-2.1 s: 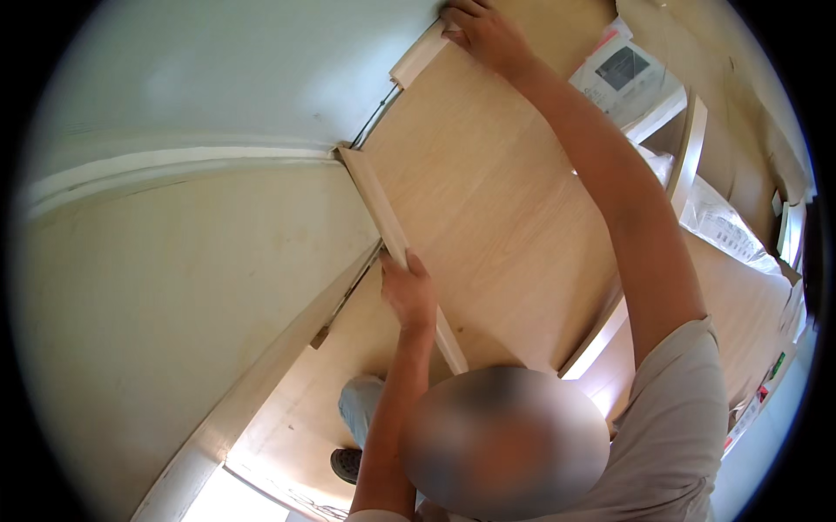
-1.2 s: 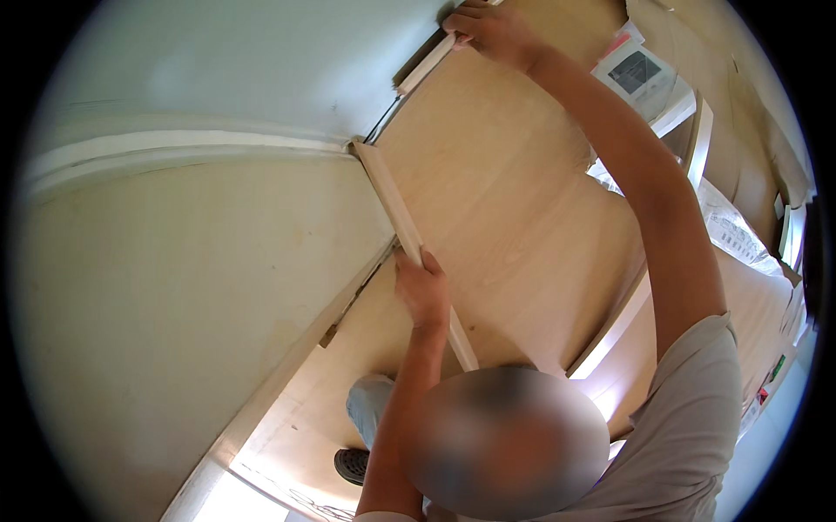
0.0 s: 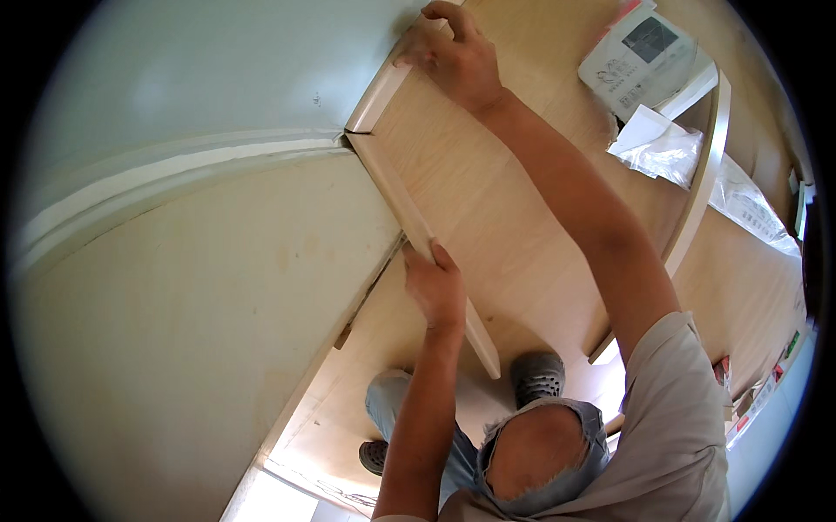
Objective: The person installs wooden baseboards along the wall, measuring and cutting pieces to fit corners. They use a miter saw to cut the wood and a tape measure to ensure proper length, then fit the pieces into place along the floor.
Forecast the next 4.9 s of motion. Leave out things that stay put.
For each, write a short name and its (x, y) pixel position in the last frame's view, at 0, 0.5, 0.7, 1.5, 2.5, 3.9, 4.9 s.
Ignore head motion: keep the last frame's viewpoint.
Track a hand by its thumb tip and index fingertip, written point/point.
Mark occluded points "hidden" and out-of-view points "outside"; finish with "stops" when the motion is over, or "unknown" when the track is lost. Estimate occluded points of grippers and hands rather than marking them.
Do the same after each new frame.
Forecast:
short wooden baseboard piece: (425, 245) (423, 248) (421, 246) (428, 247) (420, 230) (403, 282) (408, 286)
long wooden baseboard: (392, 76) (398, 59) (407, 43) (420, 35) outside outside (465, 7)
left hand: (434, 241)/(415, 240) (431, 242)/(412, 242) (431, 242)/(411, 242) (436, 240)/(420, 241) (426, 220)/(409, 218) (407, 269)/(388, 275) (410, 268)/(394, 275)
right hand: (414, 57)/(415, 46) (400, 50)/(433, 31) (397, 63)/(435, 48) (403, 61)/(430, 45) (674, 222)/(698, 189) outside outside

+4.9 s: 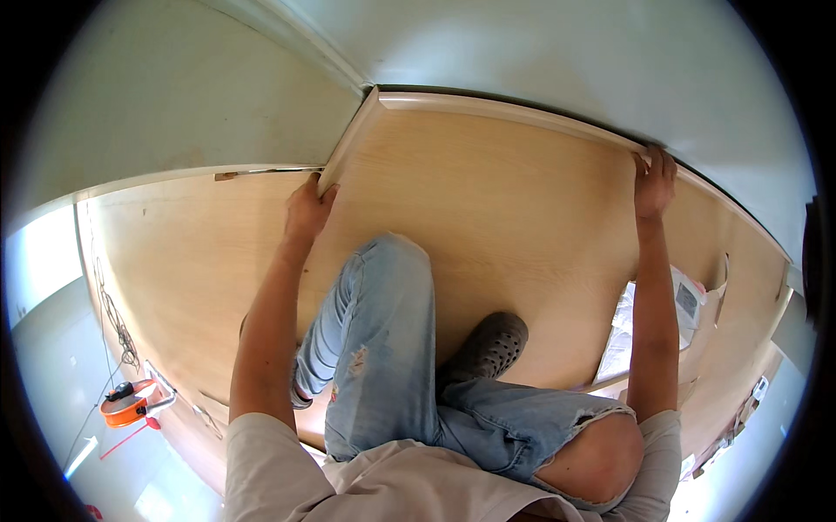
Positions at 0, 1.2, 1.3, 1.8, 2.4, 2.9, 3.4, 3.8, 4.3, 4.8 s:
right hand: (637, 152)/(651, 146) (629, 143)/(639, 143) (630, 143)/(640, 143) (631, 149)/(647, 143) (634, 151)/(644, 146) (620, 142)/(634, 147) (625, 141)/(633, 146) (622, 142)/(631, 144) (623, 144)/(630, 140) (623, 154)/(628, 143)

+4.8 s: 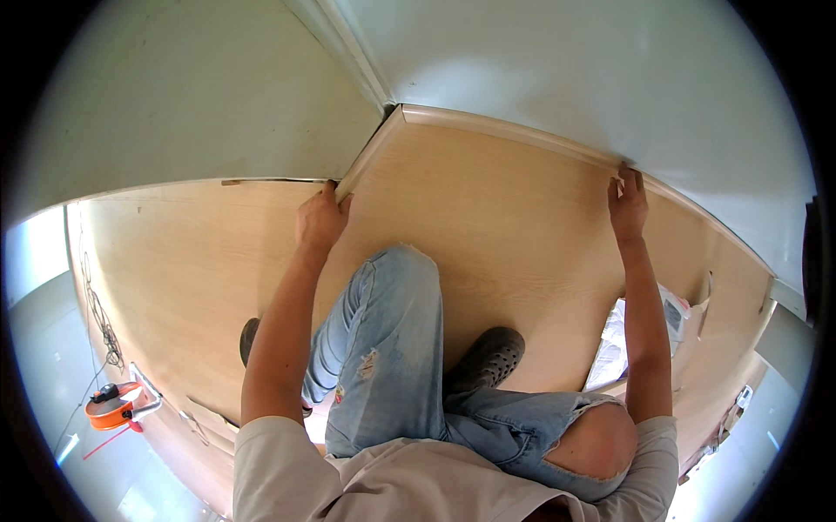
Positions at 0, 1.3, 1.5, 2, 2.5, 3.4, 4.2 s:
short wooden baseboard piece: (334, 200) (324, 223) (322, 231) (320, 231) (324, 230) (322, 212) (326, 217)
left hand: (348, 196)/(331, 187) (340, 216)/(323, 207) (339, 226)/(321, 216) (336, 226)/(318, 218) (338, 225)/(320, 216) (338, 206)/(319, 201) (343, 210)/(323, 203)
right hand: (615, 179)/(621, 169) (639, 181)/(645, 175) (641, 182)/(647, 176) (631, 180)/(638, 174) (627, 178)/(634, 175) (617, 172)/(616, 166) (606, 168)/(604, 167)

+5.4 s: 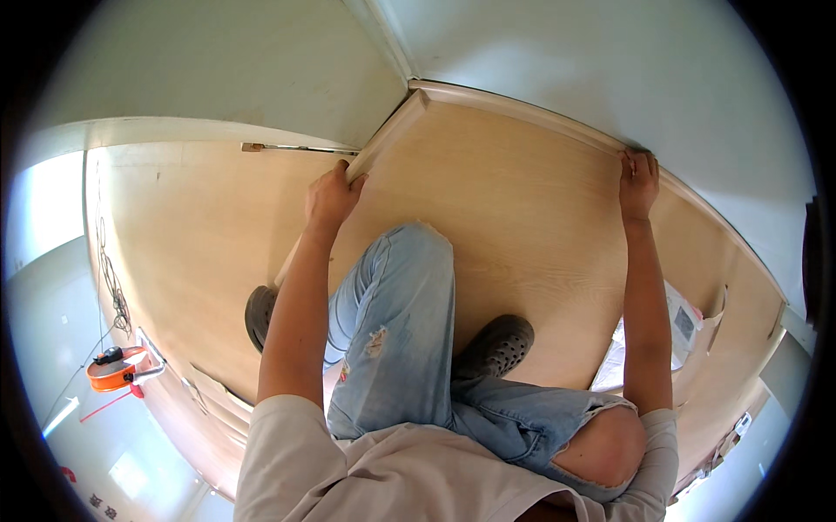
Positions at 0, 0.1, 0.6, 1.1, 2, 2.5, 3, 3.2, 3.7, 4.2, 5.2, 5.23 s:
short wooden baseboard piece: (345, 184) (345, 184) (345, 181) (342, 178) (286, 249) (282, 293) (215, 320) (241, 383) outside hidden (24, 300) (24, 297)
long wooden baseboard: (611, 144) (613, 144) (631, 157) (648, 176) (648, 176) (648, 176) (648, 176) (648, 176) (648, 176) (648, 176) hidden hidden
left hand: (363, 175)/(345, 171) (363, 176)/(345, 172) (363, 178)/(343, 175) (358, 177)/(337, 174) (289, 256)/(279, 247) (283, 301)/(276, 295) (217, 330)/(212, 324) (241, 388)/(242, 382) outside unknown
right hand: (624, 154)/(629, 157) (623, 154)/(629, 158) (617, 168)/(622, 162) (564, 252)/(566, 242) (567, 254)/(568, 245) (573, 243)/(575, 235) (606, 288)/(618, 288) (572, 317)/(580, 323) outside (87, 406)/(109, 440) (38, 240)/(42, 245) (40, 237)/(43, 241)

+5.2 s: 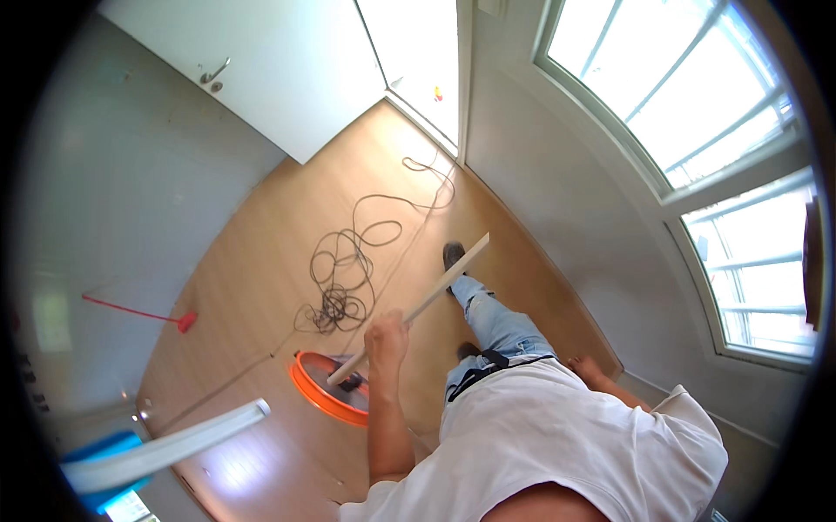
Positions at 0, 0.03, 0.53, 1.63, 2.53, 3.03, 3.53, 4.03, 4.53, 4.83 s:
short wooden baseboard piece: (408, 317) (401, 306) (346, 144) (407, 19) (569, 23) (648, 68) (688, 100) (719, 127) (756, 172) (765, 202)
pencil: hidden hidden hidden hidden outside (698, 11) (750, 98) (772, 165) hidden hidden
left hand: (409, 325)/(400, 322) (401, 312)/(393, 309) (347, 140)/(344, 141) (389, 22)/(388, 24) (555, 13)/(553, 11) (639, 51)/(636, 50) (680, 85)/(681, 84) (715, 118)/(714, 116) (753, 160)/(752, 160) (763, 192)/(763, 194)
right hand: (569, 359)/(570, 367) (566, 354)/(567, 361) (501, 175)/(500, 186) (435, 71)/(436, 77) unknown

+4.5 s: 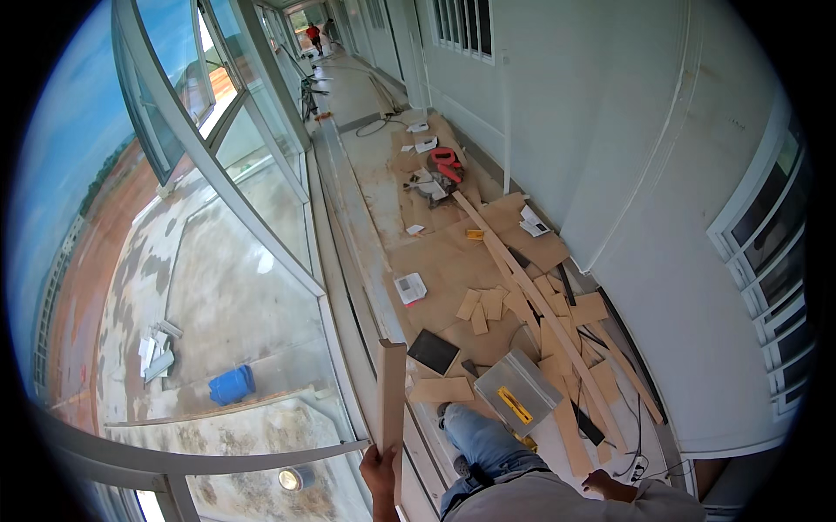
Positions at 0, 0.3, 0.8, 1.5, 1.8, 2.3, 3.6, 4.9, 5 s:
short wooden baseboard piece: (389, 424) (369, 358) (314, 255) (347, 155) (368, 139) (407, 167) (434, 183) stops
pencil: hidden hidden hidden (405, 271) (403, 217) (403, 182) (410, 183) stops
left hand: (394, 449)/(389, 450) (370, 376)/(368, 375) (316, 270)/(315, 270) (339, 156)/(341, 152) (360, 138)/(361, 135) (401, 164)/(404, 162) (429, 180)/(431, 177) stops
right hand: (582, 491)/(583, 488) (543, 420)/(544, 420) (476, 295)/(477, 301) (415, 283)/(413, 291) (409, 232)/(406, 239) (403, 196)/(403, 201) (406, 196)/(410, 198) (436, 197)/(437, 201) (449, 180)/(452, 183)

